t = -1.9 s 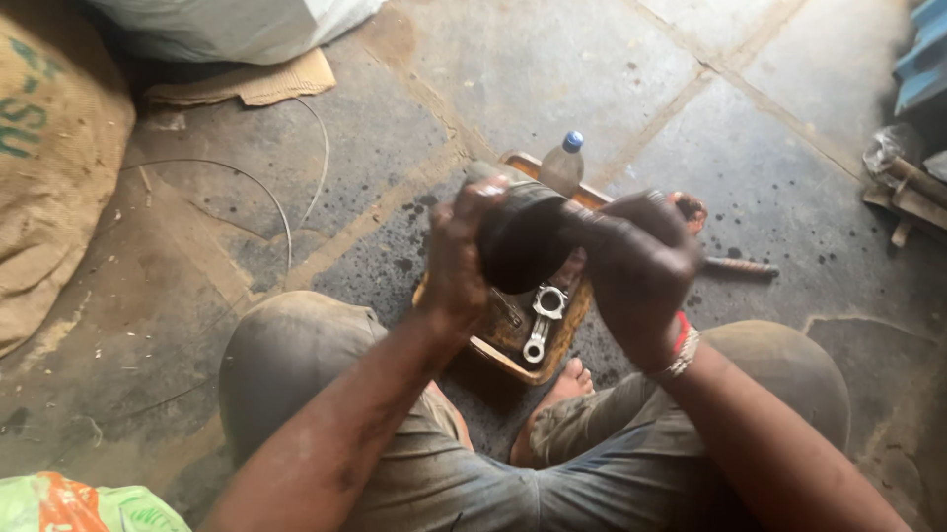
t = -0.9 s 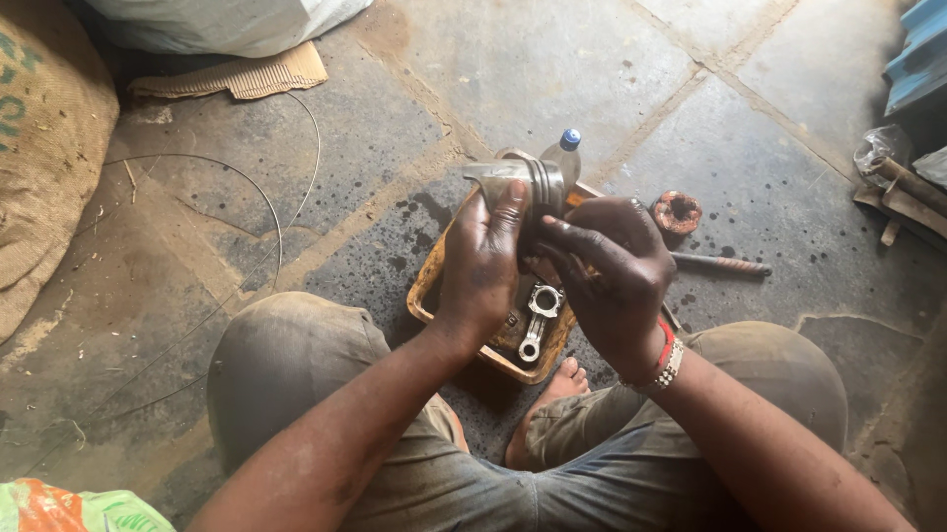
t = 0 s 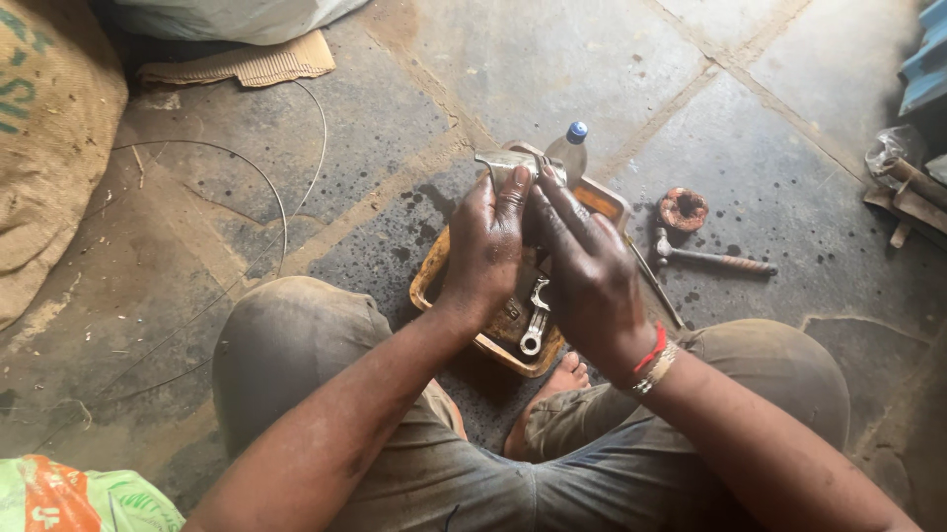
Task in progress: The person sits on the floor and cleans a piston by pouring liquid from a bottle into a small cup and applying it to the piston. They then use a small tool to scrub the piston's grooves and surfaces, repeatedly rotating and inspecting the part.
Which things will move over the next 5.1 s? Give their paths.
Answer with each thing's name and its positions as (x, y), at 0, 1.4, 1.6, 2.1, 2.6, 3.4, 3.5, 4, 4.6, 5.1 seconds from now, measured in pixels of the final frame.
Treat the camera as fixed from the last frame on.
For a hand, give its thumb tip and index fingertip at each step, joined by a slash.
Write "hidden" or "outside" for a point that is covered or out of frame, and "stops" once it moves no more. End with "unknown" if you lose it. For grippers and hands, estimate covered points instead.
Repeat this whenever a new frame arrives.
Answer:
metal piston: (518, 189) (532, 222) (541, 227) (542, 219) (529, 219) (556, 226) (554, 210) (554, 216) (565, 204) (542, 185)
left hand: (516, 168)/(530, 186) (537, 204)/(533, 227) (546, 213)/(539, 232) (530, 178)/(498, 138) (512, 184)/(523, 168) (575, 254)/(581, 188) (583, 258)/(564, 144) (564, 261)/(562, 169) (568, 266)/(554, 162) (562, 242)/(534, 135)
right hand: (550, 238)/(529, 188) (529, 276)/(543, 191) (536, 294)/(535, 204) (562, 210)/(571, 164) (565, 217)/(555, 176) (541, 278)/(557, 180) (546, 243)/(582, 156) (561, 215)/(589, 157) (635, 214)/(623, 154) (613, 206)/(628, 199)

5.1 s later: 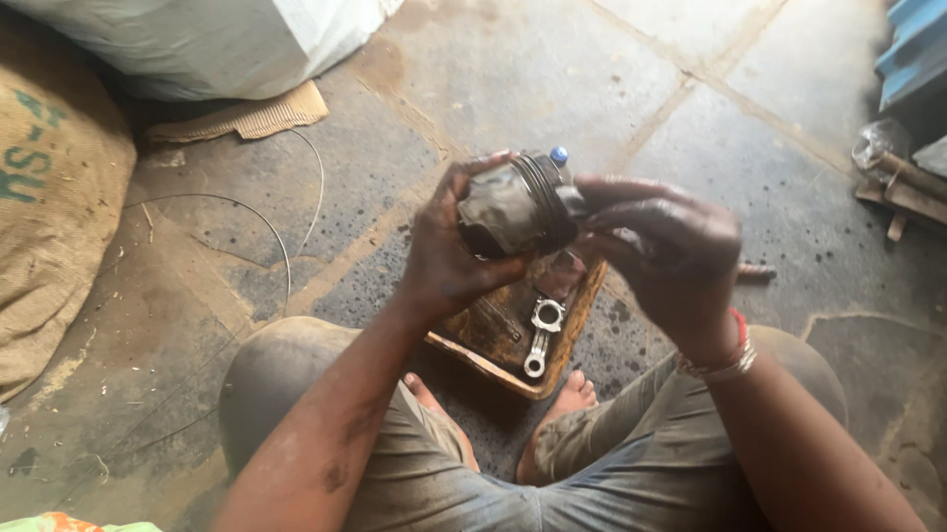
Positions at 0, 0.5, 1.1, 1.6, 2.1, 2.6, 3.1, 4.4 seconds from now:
right hand: (579, 221)/(591, 213) (591, 204)/(591, 187) (571, 218)/(576, 196) (577, 221)/(576, 199) (573, 224)/(578, 200) (577, 224)/(582, 209) (567, 225)/(576, 208) (578, 223)/(583, 219)

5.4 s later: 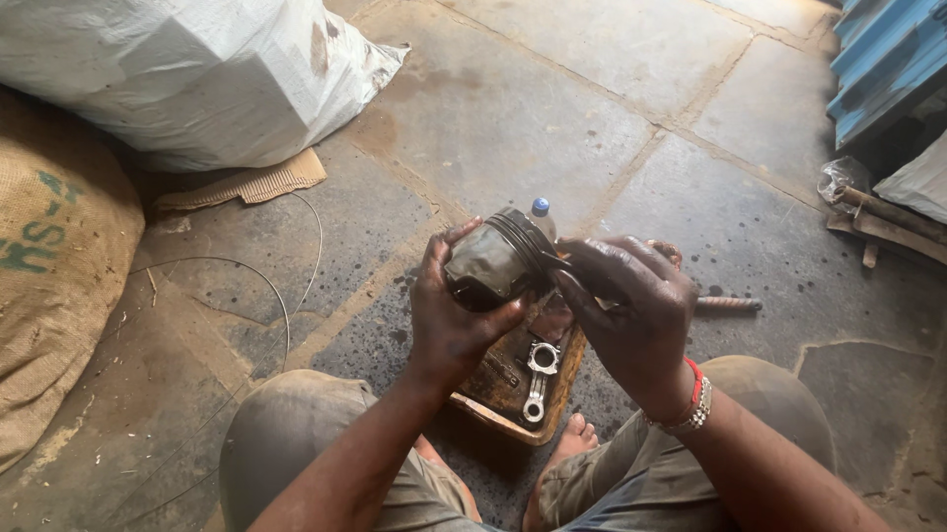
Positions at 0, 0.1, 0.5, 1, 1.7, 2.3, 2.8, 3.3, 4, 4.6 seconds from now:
metal piston: (500, 262) (501, 262) (499, 262) (503, 262) (492, 261) (486, 267) (494, 276) (498, 286) (495, 278) (476, 271)
small thin metal scraper: (553, 260) (550, 261) (549, 261) (546, 262) (542, 263) (538, 274) (533, 281) (528, 286) (532, 302) (517, 274)
left hand: (530, 303)/(478, 226) (530, 304)/(477, 226) (530, 305)/(471, 224) (536, 301)/(474, 227) (527, 288)/(471, 235) (490, 268)/(468, 249) (470, 266)/(506, 266) (459, 266)/(501, 279) (433, 252)/(552, 278) (426, 250)/(500, 265)
right hand: (557, 270)/(565, 249) (555, 269)/(563, 253) (555, 272)/(563, 261) (555, 269)/(563, 267) (552, 275)/(557, 265) (549, 283)/(551, 273) (542, 292)/(544, 278) (539, 303)/(540, 284) (526, 313)/(538, 300) (516, 291)/(521, 278)

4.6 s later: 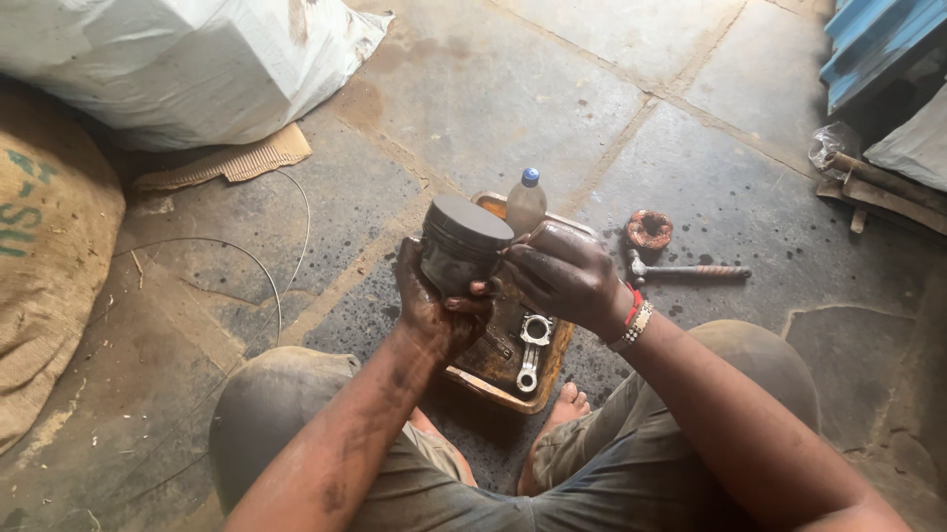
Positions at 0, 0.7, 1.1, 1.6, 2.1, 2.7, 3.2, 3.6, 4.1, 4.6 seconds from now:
metal piston: (463, 247) (455, 241) (469, 242) (472, 243) (471, 244) (472, 247) (476, 249) (493, 273) (522, 266) (503, 257)
small thin metal scraper: (506, 250) (523, 249) (511, 260) (512, 266) (515, 260) (513, 265) (530, 249) (539, 236) (550, 220) (545, 242)
left hand: (411, 226)/(488, 241) (399, 218)/(481, 228) (405, 221)/(495, 224) (404, 221)/(503, 230) (413, 220)/(498, 230) (413, 219)/(499, 243) (418, 227)/(511, 251) (457, 253)/(524, 259) (538, 312)/(490, 229) (545, 297)/(464, 221)
right hand: (504, 267)/(510, 253) (532, 246)/(538, 249) (510, 270)/(523, 256) (514, 269)/(526, 265) (519, 264)/(529, 258) (514, 276)/(524, 258) (525, 268)/(540, 261) (533, 239)/(545, 242) (564, 222)/(567, 216) (555, 252)/(556, 249)

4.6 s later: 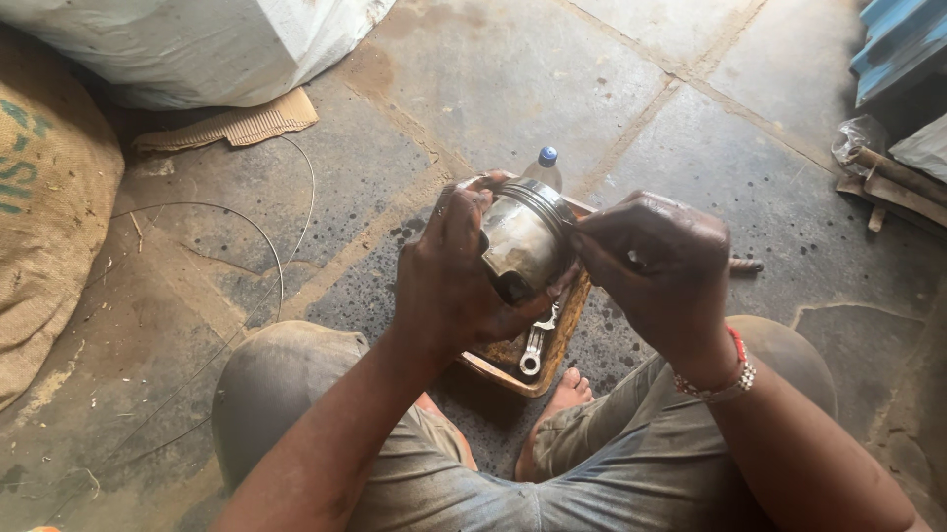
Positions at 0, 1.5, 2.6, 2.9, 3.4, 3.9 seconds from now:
metal piston: (525, 238) (507, 222) (480, 211) (457, 203) (485, 232) (488, 239)
small thin metal scraper: (570, 225) (551, 230) (528, 234) (523, 235) (515, 274) (569, 183)
left hand: (566, 282)/(486, 197) (544, 257)/(470, 201) (472, 207)/(484, 198) (434, 193)/(462, 188) (451, 212)/(486, 222) (427, 230)/(504, 207)
right hand: (580, 235)/(581, 232) (554, 253)/(563, 235) (516, 272)/(519, 257) (523, 264)/(522, 249) (523, 281)/(531, 275) (575, 189)/(587, 172)

